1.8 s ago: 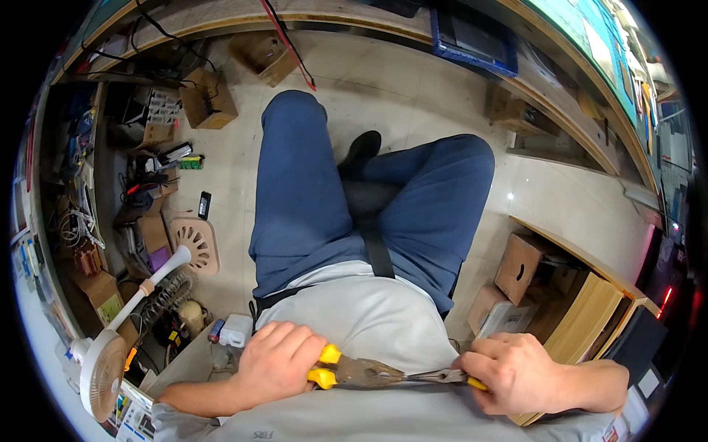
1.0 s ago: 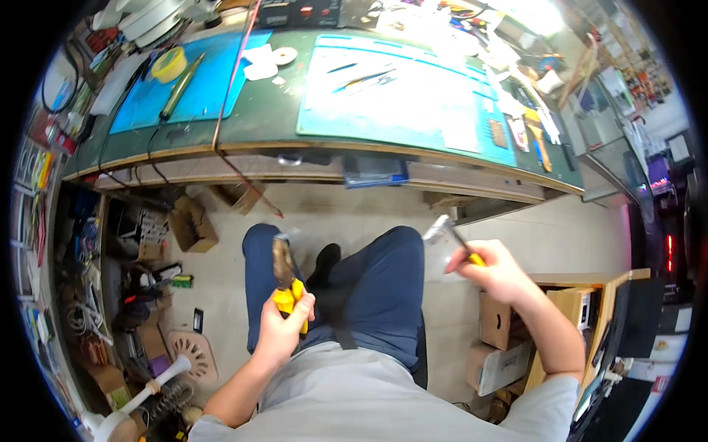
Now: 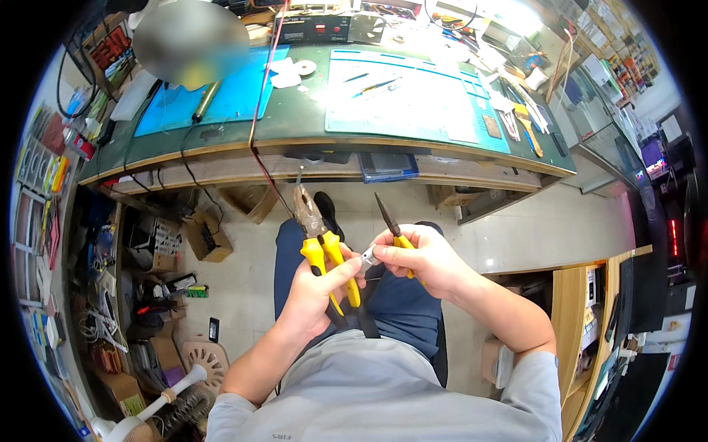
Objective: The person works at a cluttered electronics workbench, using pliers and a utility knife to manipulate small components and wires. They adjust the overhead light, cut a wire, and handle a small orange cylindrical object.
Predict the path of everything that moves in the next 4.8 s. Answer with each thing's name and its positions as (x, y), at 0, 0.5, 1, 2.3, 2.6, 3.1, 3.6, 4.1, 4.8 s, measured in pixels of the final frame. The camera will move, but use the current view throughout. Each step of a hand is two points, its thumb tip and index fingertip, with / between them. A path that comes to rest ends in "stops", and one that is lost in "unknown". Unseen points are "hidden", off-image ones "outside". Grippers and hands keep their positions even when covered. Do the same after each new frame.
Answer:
large yellow-handled combination pliers: (317, 241) (322, 195) (357, 151) (142, 127) stops
small yellow-handled needle-nose pliers: (398, 236) (447, 75) (412, 74) (364, 105) (385, 116) (497, 116) (506, 123) stops
razor blade with one edge missing: (370, 257) (423, 156) (456, 87) (456, 87) (456, 87) (456, 87) (456, 85) (460, 82) (431, 36)
thin razor-edge strip: (300, 176) (321, 139) (372, 105) hidden hidden (404, 110) (404, 110) (405, 118) (373, 33)
left hand: (356, 264)/(349, 254) (359, 211)/(352, 212) (378, 162)/(374, 166) (245, 166)/(253, 155) (349, 289)/(374, 283) (355, 283)/(377, 288) (377, 140)/(382, 127) (394, 126)/(393, 119) (365, 30)/(363, 29)
right hand: (377, 252)/(373, 251) (437, 58)/(433, 61) (400, 80)/(388, 88) (362, 126)/(371, 118) (377, 130)/(387, 123) (489, 123)/(496, 119) (459, 99)/(457, 88) (457, 93)/(458, 83) (422, 45)/(422, 45)

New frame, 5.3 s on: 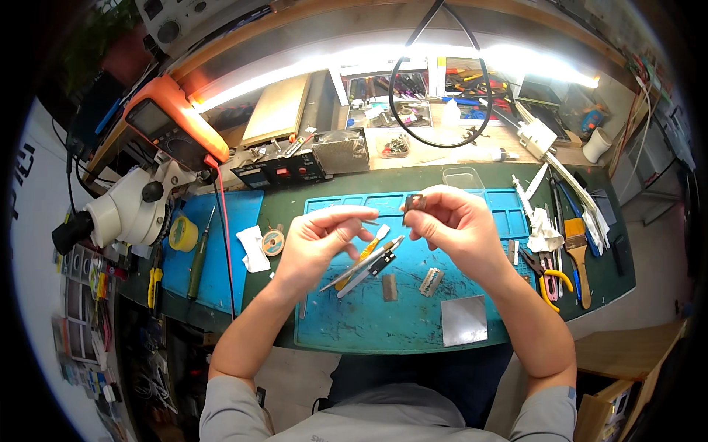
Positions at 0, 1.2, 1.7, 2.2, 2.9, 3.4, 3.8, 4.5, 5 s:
razor blade with one edge missing: (415, 204) (399, 224) (396, 225) (395, 227) (394, 229) (388, 233) (384, 235) (384, 235) (400, 224)
thin razor-edge strip: (368, 222) (385, 249) (386, 244) (385, 243) (385, 243) (381, 241) (377, 238) (377, 234) (367, 240)
left hand: (355, 223)/(367, 212) (378, 255)/(381, 244) (379, 255)/(383, 244) (377, 254)/(383, 245) (379, 255)/(384, 245) (377, 251)/(381, 240) (373, 248)/(377, 237) (374, 242)/(379, 235) (363, 233)/(365, 222)
right hand: (409, 220)/(405, 212) (399, 232)/(397, 228) (395, 237)/(395, 225) unknown

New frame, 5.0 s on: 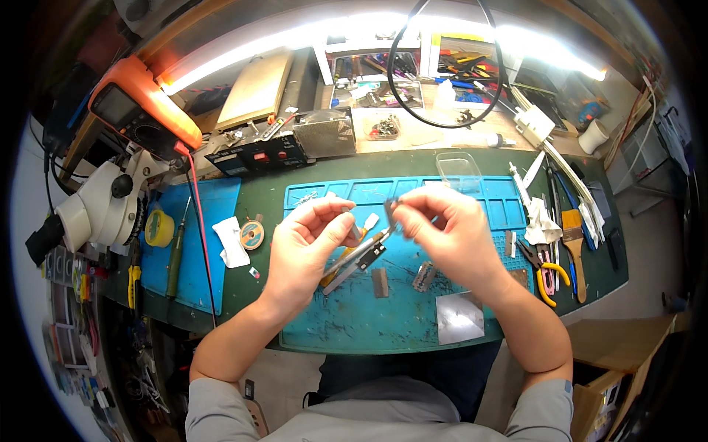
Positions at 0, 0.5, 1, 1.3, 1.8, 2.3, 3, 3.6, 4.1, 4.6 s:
razor blade with one edge missing: (392, 212) (445, 240) stops
thin razor-edge strip: (355, 230) (397, 257) (464, 308) (462, 311) (462, 309) (459, 310) (463, 310) stops
small brown sharpening stone: (518, 278) (518, 278) (518, 278) (518, 278) (515, 282) (505, 302) (481, 305) (481, 305) (479, 305) (475, 308)
left hand: (351, 222)/(353, 211) (383, 256)/(384, 251) (394, 277)/(404, 265) (372, 249)/(377, 236) (432, 347)/(450, 314) stops
right hand: (400, 216)/(398, 210) (444, 244)/(454, 234) (478, 316)/(482, 313) (493, 312)/(497, 300) (513, 300)/(528, 272) (502, 307)/(516, 282) (480, 308)/(484, 295) (482, 306)/(487, 298) (480, 306)/(485, 295) (479, 310)/(479, 297)

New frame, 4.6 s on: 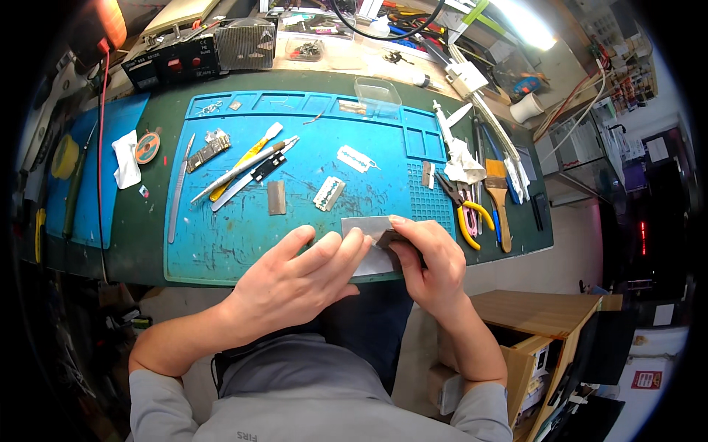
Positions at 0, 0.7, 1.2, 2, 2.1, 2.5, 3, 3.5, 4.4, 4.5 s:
large yellow-handled combination pliers: (39, 227) (39, 227) (39, 227) (39, 227) (39, 227) (46, 212) (43, 245) (450, 239) (434, 174) (439, 173)
small brown sharpening stone: (389, 238) (391, 236) (388, 238) (120, 303) (106, 314) (78, 339) (73, 346) (228, 252) (282, 239) (286, 236)
left hand: (344, 287)/(361, 241) (345, 286)/(363, 242) (344, 286)/(362, 240) (156, 293)/(142, 262) (112, 307)/(111, 289) (81, 340)/(76, 326) (74, 346)/(68, 331) (226, 251)/(224, 238) (286, 237)/(288, 219) (287, 234)/(288, 209)
right hand: (394, 243)/(395, 222) (398, 240)/(397, 220) (396, 240)/(397, 222) (122, 295)/(119, 284) (82, 270)/(81, 258) (42, 264)/(45, 249) (45, 283)/(39, 250) (431, 287)/(474, 238) (422, 209)/(456, 181) (426, 211)/(459, 182)

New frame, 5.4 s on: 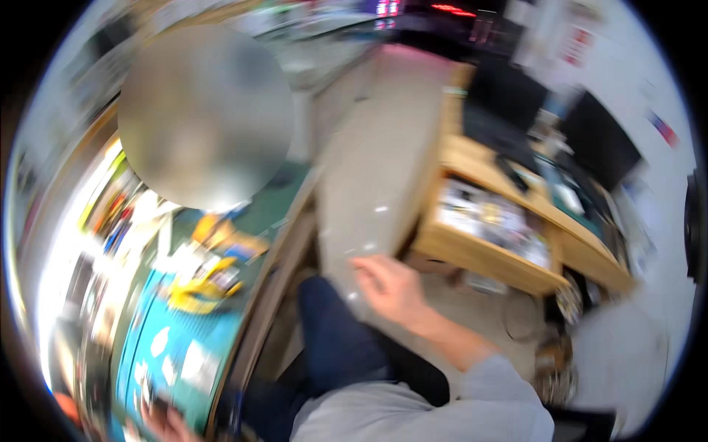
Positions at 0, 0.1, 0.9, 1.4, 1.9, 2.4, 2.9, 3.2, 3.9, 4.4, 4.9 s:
large yellow-handled combination pliers: (199, 296) (199, 296) (199, 296) (199, 296) (199, 296) (196, 286) (229, 248) (228, 252) (216, 278) (216, 287) (211, 290)
small brown sharpening stone: (161, 409) (168, 397) (182, 370) (186, 370) (178, 378) (163, 436) (169, 437) stops
left hand: (162, 405)/(135, 390) (178, 400)/(152, 385) (194, 371)/(185, 370) (198, 371)/(190, 373) (188, 378)/(170, 367) (164, 439)/(160, 430) (175, 435)/(160, 430) (171, 441)/(159, 436) (98, 295)/(96, 291) (98, 298)/(96, 293) (111, 286)/(114, 278)
right hand: (361, 274)/(358, 263) (347, 289)/(341, 279) (226, 360)/(208, 349) (219, 366)/(223, 361) (218, 366)/(223, 360) (227, 304)/(205, 268) (242, 264)/(238, 229) (243, 266)/(233, 237) (239, 294)/(219, 260) (237, 305)/(219, 267) (232, 307)/(216, 270)

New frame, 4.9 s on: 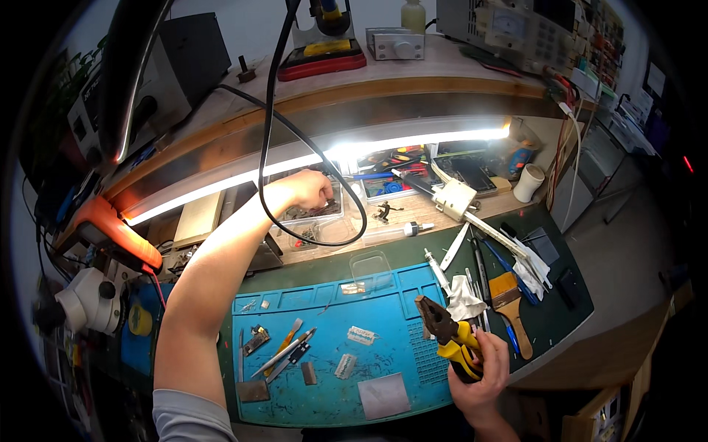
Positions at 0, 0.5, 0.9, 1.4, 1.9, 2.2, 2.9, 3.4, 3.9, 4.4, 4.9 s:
left hand: (318, 205)/(326, 198) (302, 177)/(306, 174) (363, 160)/(359, 154) (322, 157)/(320, 156) (312, 156)/(308, 151) (352, 148)/(345, 142) (275, 184)/(304, 172) (295, 187)/(304, 183) (349, 160)/(355, 153) (391, 163)/(391, 158) (387, 174)/(388, 165)

